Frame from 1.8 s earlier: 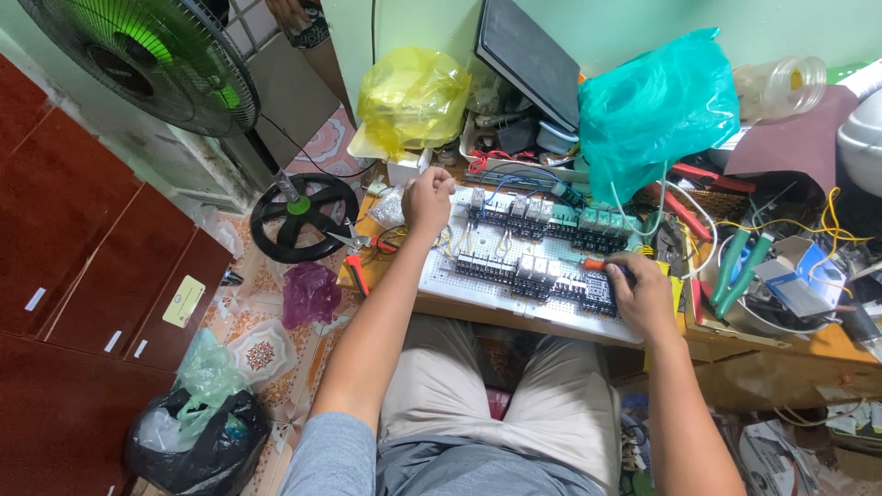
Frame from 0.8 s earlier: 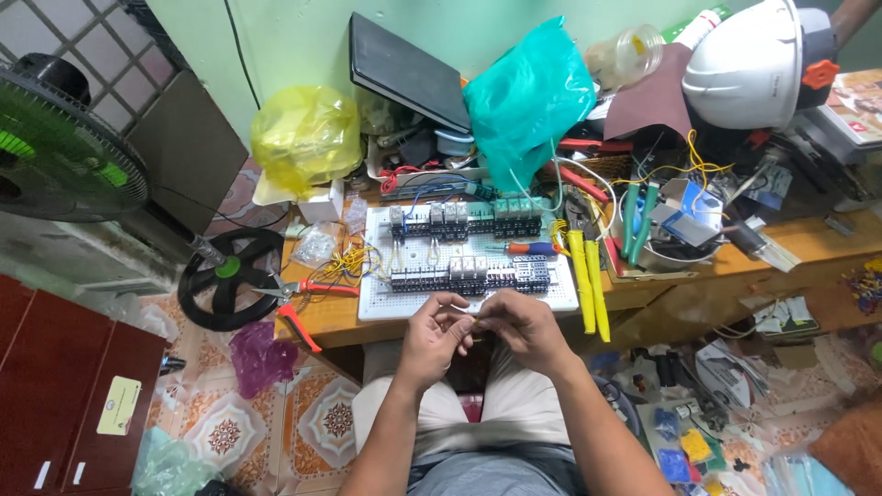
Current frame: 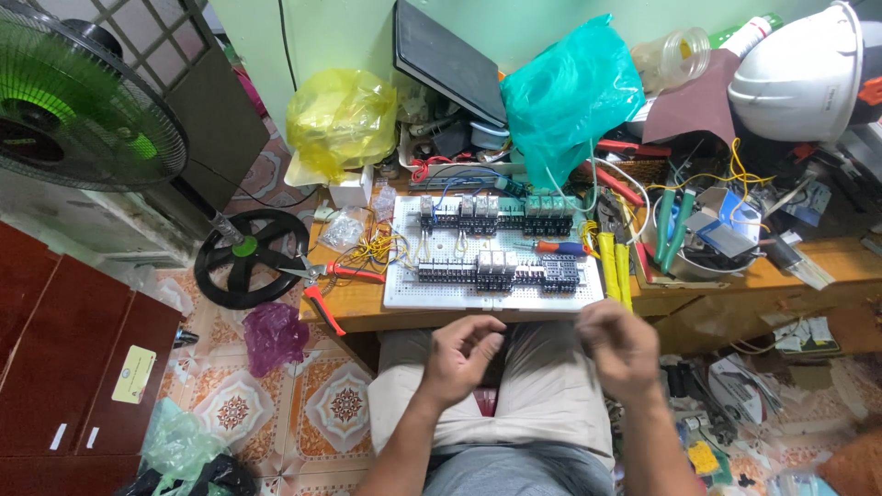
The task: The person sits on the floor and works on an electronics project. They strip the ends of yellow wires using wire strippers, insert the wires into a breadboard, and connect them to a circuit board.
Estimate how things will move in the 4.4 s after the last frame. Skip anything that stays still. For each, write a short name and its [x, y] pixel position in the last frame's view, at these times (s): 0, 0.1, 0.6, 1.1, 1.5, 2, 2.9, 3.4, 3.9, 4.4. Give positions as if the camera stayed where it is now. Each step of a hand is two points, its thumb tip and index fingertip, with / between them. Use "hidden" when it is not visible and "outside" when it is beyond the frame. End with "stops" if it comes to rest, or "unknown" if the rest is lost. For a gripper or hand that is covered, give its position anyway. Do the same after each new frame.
short yellow wire: [499, 332] [482, 329] [433, 343] [398, 369] [405, 369] [398, 372] [400, 357] [473, 281] [527, 285] [526, 284]
tiny metal crimp terminal: hidden hidden hidden hidden hidden hidden [357, 181] [499, 262] [530, 275] [527, 276]
left hand: [501, 339]/[503, 329] [481, 332]/[485, 325] [433, 325]/[436, 331] [402, 347]/[407, 357] [405, 347]/[411, 355] [395, 350]/[403, 356] [398, 346]/[403, 341] [473, 282]/[478, 276] [525, 287]/[528, 277] [526, 287]/[526, 278]
right hand: [587, 329]/[583, 332] [609, 318]/[609, 319] [394, 233]/[395, 228] [358, 219]/[356, 229] [355, 220]/[354, 230] [356, 221]/[355, 228] [370, 206]/[353, 187] [511, 255]/[515, 246] [538, 264]/[533, 262] [535, 267]/[531, 268]

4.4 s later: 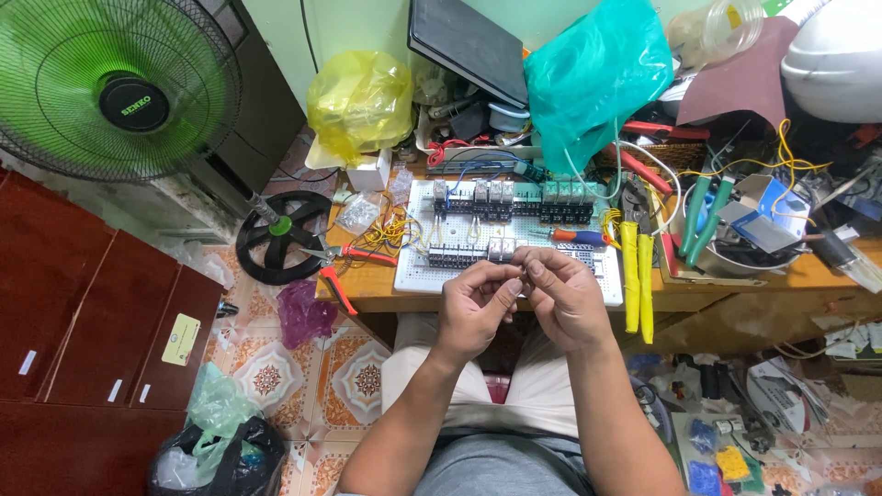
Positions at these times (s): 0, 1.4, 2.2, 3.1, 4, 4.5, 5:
yellow-handled crimping pliers: [637, 258] [637, 258] [664, 273] [562, 307] [564, 307] [567, 311] [570, 316]
short yellow wire: [521, 277] [518, 302] [487, 295] [471, 302] [477, 310] [480, 313] [486, 322]
tiny metal crimp terminal: [524, 269] hidden hidden [483, 299] hidden hidden hidden
left hand: [519, 279]/[522, 271] [515, 296]/[524, 277] [473, 289]/[477, 268] [472, 309]/[482, 293] [482, 314]/[495, 299] [490, 315]/[502, 305] [493, 326]/[509, 311]
right hand: [532, 260]/[529, 260] [569, 271]/[585, 262] [642, 325]/[641, 318] [591, 350]/[575, 292] [599, 342]/[581, 284] [602, 327]/[588, 281] [596, 345]/[597, 302]

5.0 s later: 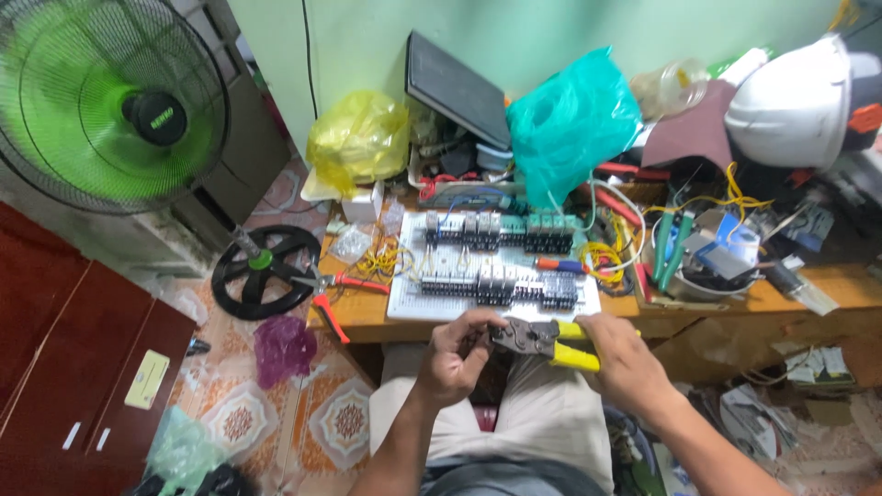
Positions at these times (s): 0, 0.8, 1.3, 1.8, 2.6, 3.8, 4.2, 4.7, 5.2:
yellow-handled crimping pliers: [554, 340] [532, 343] [535, 371] [557, 384] [600, 265] [578, 264] stops
short yellow wire: [481, 339] [463, 326] [477, 334] [489, 332] [458, 329] [467, 305] [474, 264] [478, 276] [476, 276]
thin white sleeve tubing: [634, 209] [634, 209] [634, 209] [634, 209] [634, 209] [604, 224] [536, 255] [510, 266] [507, 243]
left hand: [487, 343]/[502, 327] [474, 332]/[481, 315] [485, 338]/[498, 325] [489, 334]/[497, 325] [449, 308]/[452, 310] [461, 295]/[479, 311] [469, 261]/[480, 262] [467, 278]/[490, 284] [473, 277]/[484, 273]
right hand: [580, 367]/[579, 325] [553, 369]/[568, 357] [553, 396]/[548, 376] [588, 448]/[566, 401] [593, 311]/[610, 282] [610, 235]/[603, 230] [532, 263]/[526, 255] [504, 268]/[498, 261] [499, 267]/[494, 263]

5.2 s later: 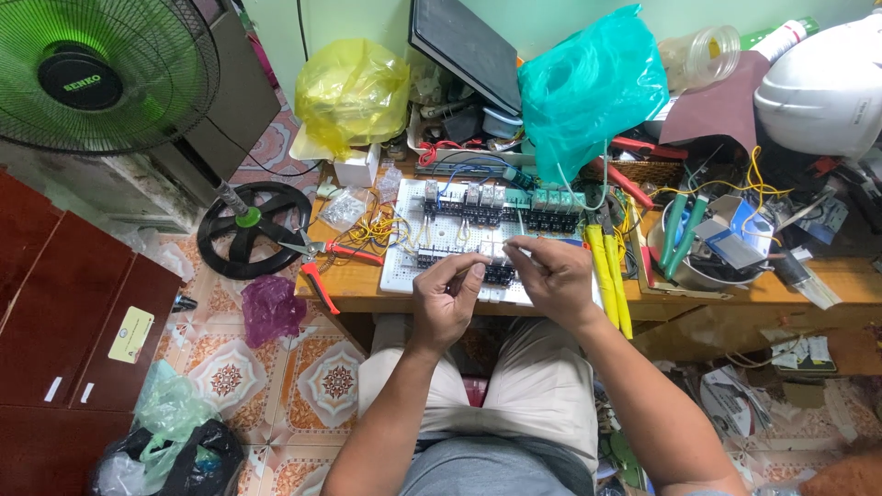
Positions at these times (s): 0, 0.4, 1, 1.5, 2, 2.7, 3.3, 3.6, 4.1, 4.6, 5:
short yellow wire: [485, 259] [482, 262] [477, 272] [476, 273] [477, 274] [476, 276] [476, 281] [486, 294] [476, 272] [472, 277] [464, 275]
thin white sleeve tubing: [520, 223] [513, 189] [451, 227] [456, 258] [462, 262] [471, 271] [475, 272] [485, 281] [513, 269] [529, 314] [637, 167]
left hand: [482, 260]/[495, 257] [479, 263]/[489, 257] [468, 278]/[479, 274] [474, 286]/[483, 278] [479, 282]/[486, 272] [481, 284]/[487, 277] [490, 290]/[488, 289] [499, 304]/[486, 296] [469, 287]/[479, 293] [466, 289]/[483, 275] [472, 294]/[469, 284]
right hand: [510, 249]/[504, 245] [582, 150]/[579, 146] [498, 279]/[499, 266] [496, 278]/[491, 270] [500, 280]/[494, 268] [507, 281]/[500, 268] [506, 283]/[499, 281] [499, 296]/[492, 293] [527, 274]/[526, 265] [530, 262]/[532, 252] [657, 154]/[653, 163]

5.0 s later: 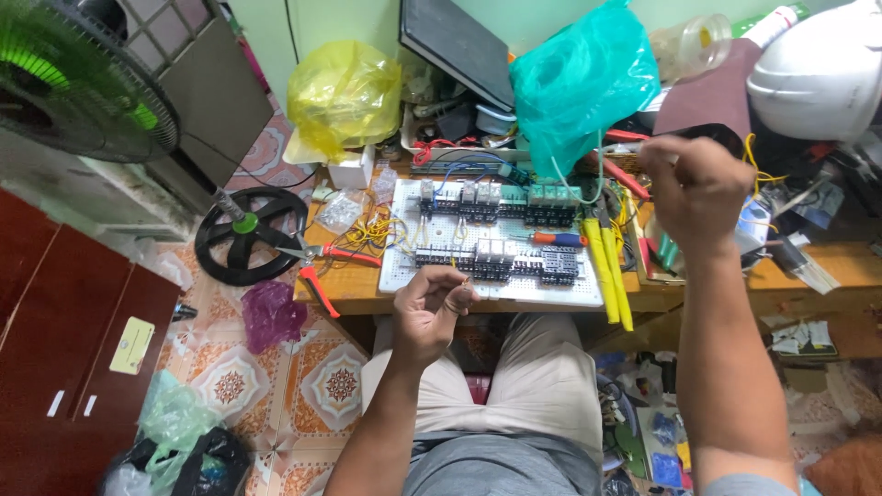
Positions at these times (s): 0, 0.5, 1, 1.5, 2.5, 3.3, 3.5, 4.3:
short yellow wire: [459, 273] [480, 270] [479, 267] [480, 276] [475, 274] [478, 273] [480, 274] [489, 265]
thin white sleeve tubing: [627, 158] [614, 184] [672, 183] stops
left hand: [468, 291]/[465, 282] [468, 269]/[473, 263] [477, 271]/[477, 266] [480, 277]/[483, 275] [475, 278]/[479, 273] [480, 279]/[482, 273] [482, 280]/[483, 274] [486, 268]/[492, 269]
right hand: [647, 145]/[644, 153] [630, 164]/[630, 158] [486, 274]/[485, 266] [496, 266]/[493, 257] [495, 271]/[488, 262] [497, 272]/[492, 262] [495, 273]/[491, 264] [499, 265]/[497, 258]

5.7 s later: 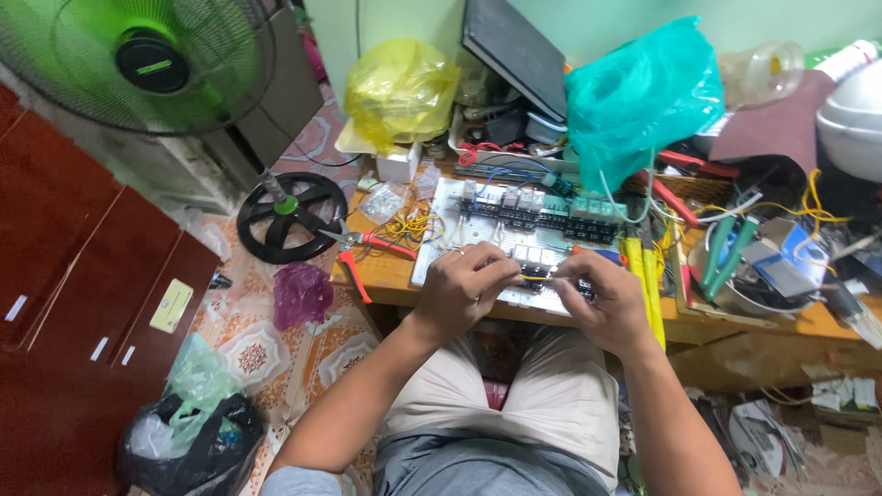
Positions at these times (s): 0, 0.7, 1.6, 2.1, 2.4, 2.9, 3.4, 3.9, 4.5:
short yellow wire: [535, 278] [505, 297] [370, 239] [387, 227] [405, 230] [417, 227] [501, 251] [511, 305] [501, 301]
tiny metal crimp terminal: hidden hidden hidden hidden hidden [395, 189] [510, 249] [518, 304] hidden
left hand: [519, 273]/[516, 272] [493, 294]/[489, 298] [368, 248]/[381, 238] [380, 226]/[394, 226] [398, 228]/[405, 223] [418, 228]/[422, 227] [500, 252]/[514, 254] [513, 308]/[512, 309] [498, 292]/[506, 298]
right hand: [555, 280]/[554, 273] [511, 302]/[508, 296] [391, 200]/[393, 201] [392, 195]/[394, 192] [390, 190]/[390, 186] [399, 197]/[395, 185] [513, 262]/[506, 243] [520, 310]/[525, 311] [547, 312]/[558, 305]

